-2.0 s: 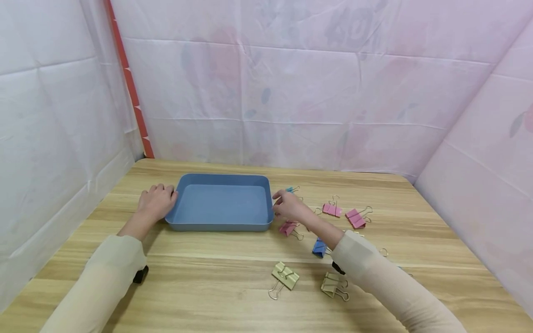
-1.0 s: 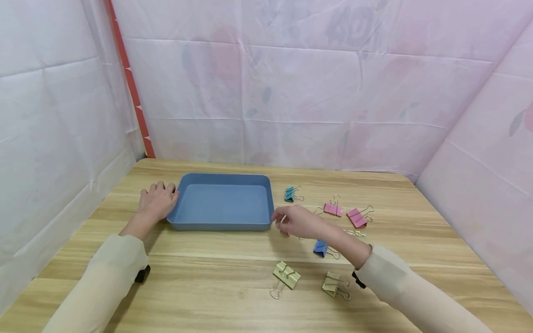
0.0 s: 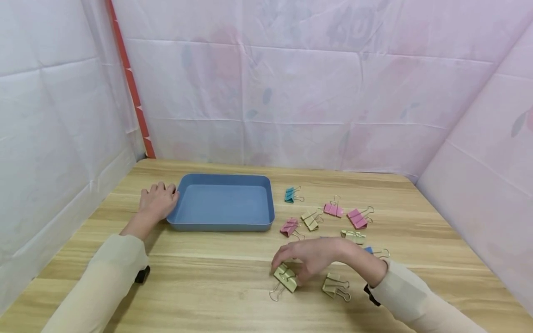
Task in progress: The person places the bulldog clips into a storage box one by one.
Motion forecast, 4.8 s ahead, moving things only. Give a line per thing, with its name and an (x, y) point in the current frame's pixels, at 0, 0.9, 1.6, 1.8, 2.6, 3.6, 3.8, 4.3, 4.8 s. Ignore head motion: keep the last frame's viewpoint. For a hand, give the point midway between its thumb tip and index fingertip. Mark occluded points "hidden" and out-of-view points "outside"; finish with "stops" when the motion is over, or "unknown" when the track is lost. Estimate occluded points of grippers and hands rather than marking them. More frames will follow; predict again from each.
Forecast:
yellow bulldog clip: (286, 277) (282, 267) (282, 267) (281, 268) (281, 258) (276, 241) (275, 236) (270, 227) (263, 220)
right hand: (294, 282) (286, 269) (287, 265) (289, 266) (292, 255) (289, 239) (289, 234) (283, 226) (277, 218)

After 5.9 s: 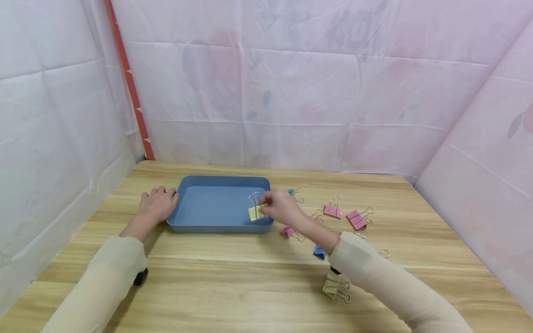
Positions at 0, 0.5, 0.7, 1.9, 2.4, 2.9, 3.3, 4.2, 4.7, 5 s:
yellow bulldog clip: (332, 287) (332, 287) (332, 287) (332, 287) (332, 287) (332, 287) (332, 287) (330, 284) (321, 275) (321, 275)
right hand: (267, 211) (266, 217) (265, 217) (275, 213) (291, 227) (306, 239) (320, 252) (335, 292) (331, 282) (331, 275)

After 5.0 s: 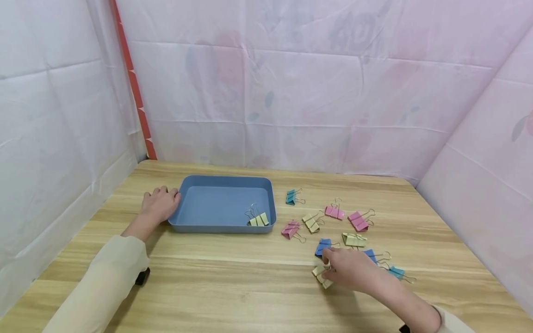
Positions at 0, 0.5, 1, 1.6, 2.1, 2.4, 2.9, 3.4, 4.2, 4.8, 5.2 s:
yellow bulldog clip: (322, 277) (319, 277) (316, 277) (315, 274) (314, 270) (312, 268) (307, 263) (303, 259) (297, 247) (291, 234) (286, 228)
right hand: (332, 276) (327, 275) (329, 279) (329, 277) (328, 274) (325, 270) (321, 265) (316, 260) (310, 249) (304, 235) (298, 229)

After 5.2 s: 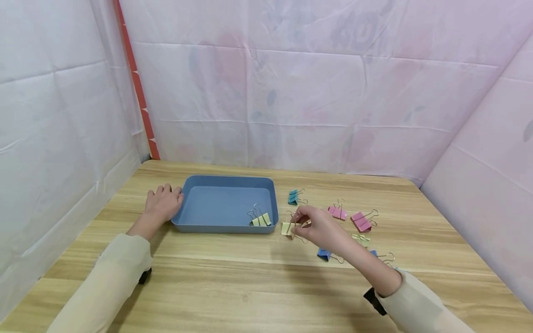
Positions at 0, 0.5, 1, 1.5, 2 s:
yellow bulldog clip: (288, 228) (283, 222) (277, 214) (275, 205) (270, 202)
right hand: (301, 230) (296, 224) (290, 216) (287, 206) (281, 204)

